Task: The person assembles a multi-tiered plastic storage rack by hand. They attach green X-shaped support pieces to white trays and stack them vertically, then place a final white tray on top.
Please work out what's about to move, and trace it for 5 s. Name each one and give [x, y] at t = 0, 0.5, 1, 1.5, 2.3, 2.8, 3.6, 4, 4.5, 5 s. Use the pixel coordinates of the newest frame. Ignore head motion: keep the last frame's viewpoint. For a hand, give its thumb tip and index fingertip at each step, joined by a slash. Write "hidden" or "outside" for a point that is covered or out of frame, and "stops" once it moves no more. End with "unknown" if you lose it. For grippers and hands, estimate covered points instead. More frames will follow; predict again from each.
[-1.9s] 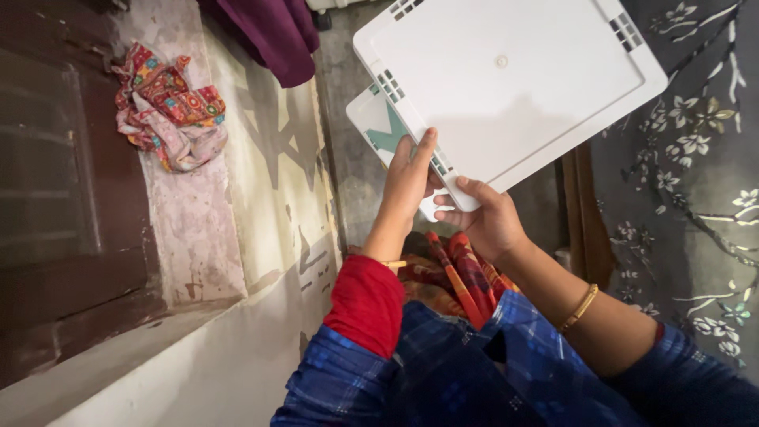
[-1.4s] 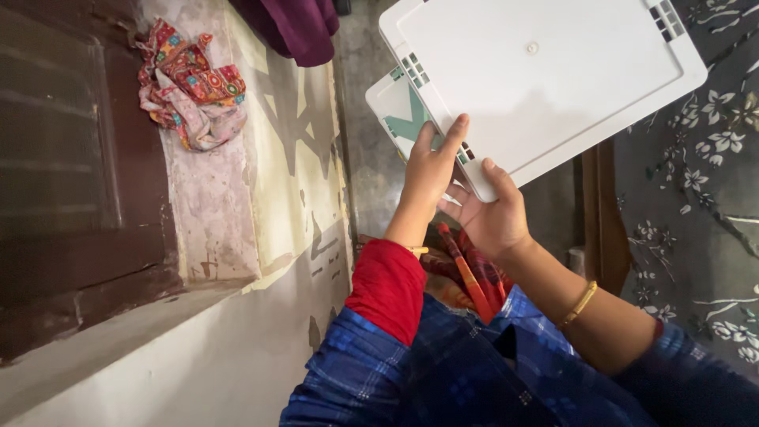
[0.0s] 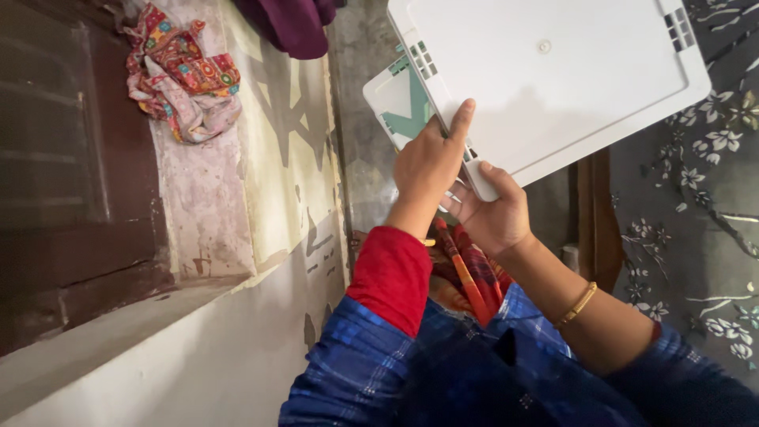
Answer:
white square plastic tray: [544, 47] [535, 44] [487, 37] [445, 56] [481, 39] [476, 42] [473, 52] [462, 52] [452, 51] [453, 47]
left hand: [470, 106]/[451, 119] [464, 107]/[455, 126] [440, 126]/[439, 165] [431, 142]/[428, 162] [435, 114]/[412, 125] [425, 115]/[417, 122] [422, 123]/[413, 127] [413, 130]/[410, 131] [409, 132]/[406, 128] [413, 125]/[410, 129]
right hand: [486, 163]/[457, 159] [485, 163]/[459, 158] [475, 170]/[446, 167] [471, 176]/[444, 169] [479, 157]/[448, 161] [477, 158]/[447, 163] [475, 170]/[446, 170] [472, 175]/[454, 169] [466, 175]/[455, 164] [469, 170]/[455, 159]

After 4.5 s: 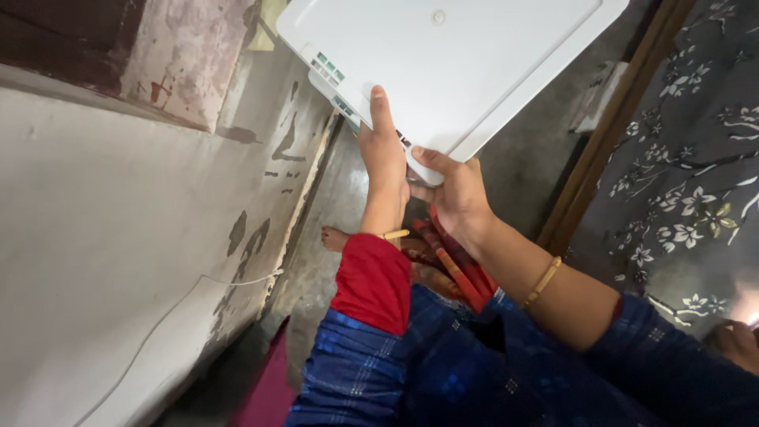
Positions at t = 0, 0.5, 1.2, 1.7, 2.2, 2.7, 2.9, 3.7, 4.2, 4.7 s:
white square plastic tray: [439, 18] [444, 16] [438, 26] [437, 29] [418, 9] [417, 3] [425, 13] [414, 17] [420, 26] [423, 20]
left hand: [376, 91]/[386, 92] [385, 86]/[392, 94] [330, 82]/[345, 116] [283, 56]/[308, 58] [278, 45]/[323, 73] [285, 43]/[328, 59] [277, 44]/[321, 41] [281, 58]/[301, 54] [296, 48]/[327, 66] [302, 38]/[342, 79]
right hand: [419, 149]/[418, 139] [427, 147]/[422, 134] [481, 147]/[464, 153] [373, 144]/[378, 121] [333, 118]/[309, 76] [330, 115]/[304, 76] [330, 116]/[309, 85] [335, 132]/[325, 109] [340, 122]/[315, 88] [332, 111]/[316, 73]

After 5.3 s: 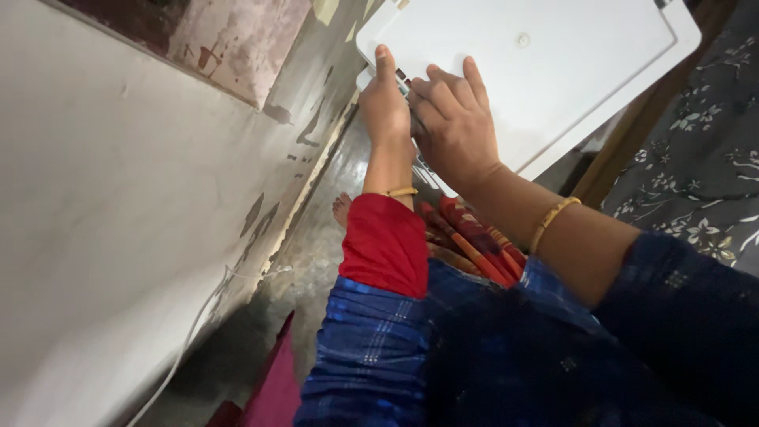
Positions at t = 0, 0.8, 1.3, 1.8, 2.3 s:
white square plastic tray: [522, 42] [522, 76] [523, 37] [509, 33] [520, 33]
left hand: [379, 50]/[400, 65] [392, 70]/[392, 95] [440, 77]/[410, 76] [434, 79]/[421, 71] [442, 81]/[417, 67]
right hand: [415, 115]/[411, 94] [405, 98]/[395, 60] [345, 54]/[359, 28] [356, 89]/[373, 68] [364, 87]/[379, 73]

